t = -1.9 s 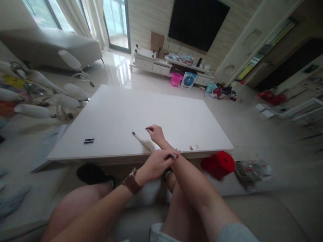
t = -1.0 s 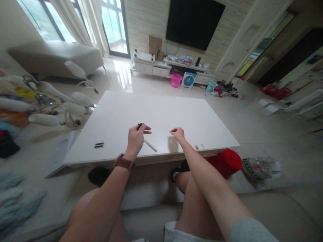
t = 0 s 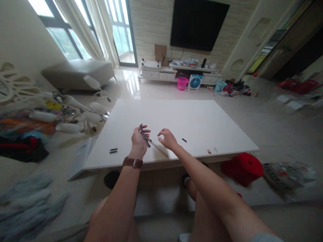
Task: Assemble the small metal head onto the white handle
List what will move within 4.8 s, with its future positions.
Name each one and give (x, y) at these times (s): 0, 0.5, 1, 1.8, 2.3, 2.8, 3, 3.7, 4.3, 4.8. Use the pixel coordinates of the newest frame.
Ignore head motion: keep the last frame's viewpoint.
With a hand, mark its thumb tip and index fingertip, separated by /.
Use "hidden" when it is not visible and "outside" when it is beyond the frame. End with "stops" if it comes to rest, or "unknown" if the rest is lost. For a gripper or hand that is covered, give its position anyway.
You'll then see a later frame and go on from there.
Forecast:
dark gray razor handle: (145, 136) (156, 139) (162, 134) (139, 144) (135, 151) stops
black and teal razor cartridge: (184, 141) (184, 141) (184, 141) (184, 141) (183, 140) (177, 143) (170, 144) (182, 136) (192, 140) (190, 139)
left hand: (142, 128)/(146, 127) (154, 130)/(153, 130) (161, 138)/(158, 134) (139, 148)/(135, 146) (151, 148)/(149, 143) (156, 149)/(157, 146) (154, 148)/(155, 146) (126, 143)/(126, 141) (113, 152)/(115, 149) (116, 151)/(117, 148)
right hand: (159, 138)/(158, 137) (160, 131)/(158, 129) (160, 130)/(158, 131) (165, 140)/(163, 140) (184, 143)/(181, 139) (179, 144)/(176, 143) (173, 145)/(169, 145) (181, 139)/(180, 134) (192, 140)/(191, 140) (190, 141)/(189, 140)

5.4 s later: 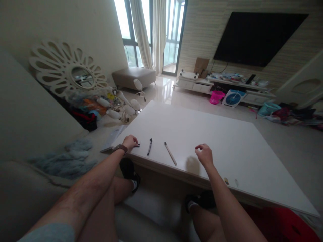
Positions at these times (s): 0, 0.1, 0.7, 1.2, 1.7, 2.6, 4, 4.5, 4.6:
dark gray razor handle: (149, 147) (149, 147) (149, 147) (149, 147) (149, 147) (152, 144) (165, 149) (162, 141) (161, 142)
black and teal razor cartridge: (198, 148) (196, 148) (207, 161) stops
black and teal razor cartridge: (137, 143) (137, 144) (147, 136) (156, 139) (162, 143) (175, 140) (176, 135) (172, 136) (170, 137)
left hand: (138, 145)/(137, 144) (138, 146)/(137, 144) (147, 137)/(147, 136) (155, 140)/(158, 139) (163, 144)/(164, 139) (153, 147)/(151, 147) (170, 142)/(171, 146) (172, 142)/(170, 140) (171, 142)/(170, 141)
right hand: (197, 149)/(195, 149) (195, 149)/(194, 149) (179, 156)/(177, 154) (168, 158)/(166, 155) (163, 146)/(165, 142) (176, 141)/(173, 142) (177, 135)/(176, 136) (173, 137)/(173, 138) (171, 138)/(172, 139)

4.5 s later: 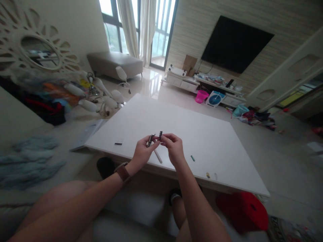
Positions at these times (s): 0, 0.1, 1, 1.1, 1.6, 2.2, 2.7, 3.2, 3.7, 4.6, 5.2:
dark gray razor handle: (150, 141) (149, 141) (149, 151) (149, 152) (151, 152) (152, 156) (152, 151) stops
black and teal razor cartridge: (160, 135) (159, 136) (164, 135) (165, 135) (167, 134) (166, 134) (161, 135) (157, 136) stops
left hand: (160, 142)/(158, 139) (159, 142)/(158, 140) (154, 139)/(158, 146) (155, 141)/(158, 147) (155, 140)/(159, 146) (159, 143)/(161, 148) (161, 144)/(161, 148) (159, 142)/(160, 148) (159, 142)/(160, 147) (159, 143)/(161, 147) (155, 145)/(159, 149)
right hand: (161, 136)/(162, 137) (160, 137)/(160, 137) (164, 136)/(167, 135) (164, 136)/(168, 135) (166, 135)/(169, 130) (166, 135)/(169, 133) (163, 136)/(165, 135) (162, 137)/(160, 135) (161, 137)/(159, 135) (163, 137)/(161, 135) (161, 140)/(158, 137)

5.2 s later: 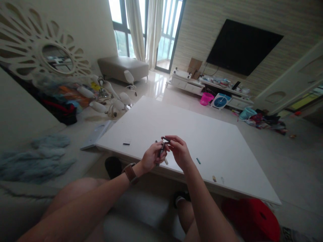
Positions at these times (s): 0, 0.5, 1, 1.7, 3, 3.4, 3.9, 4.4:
dark gray razor handle: (161, 151) (160, 153) (160, 155) (159, 158) stops
right hand: (170, 142)/(167, 138) (170, 144)/(166, 138) (168, 145)/(169, 139) (166, 145)/(169, 141) (166, 145)/(167, 141) (164, 146)/(162, 142) stops

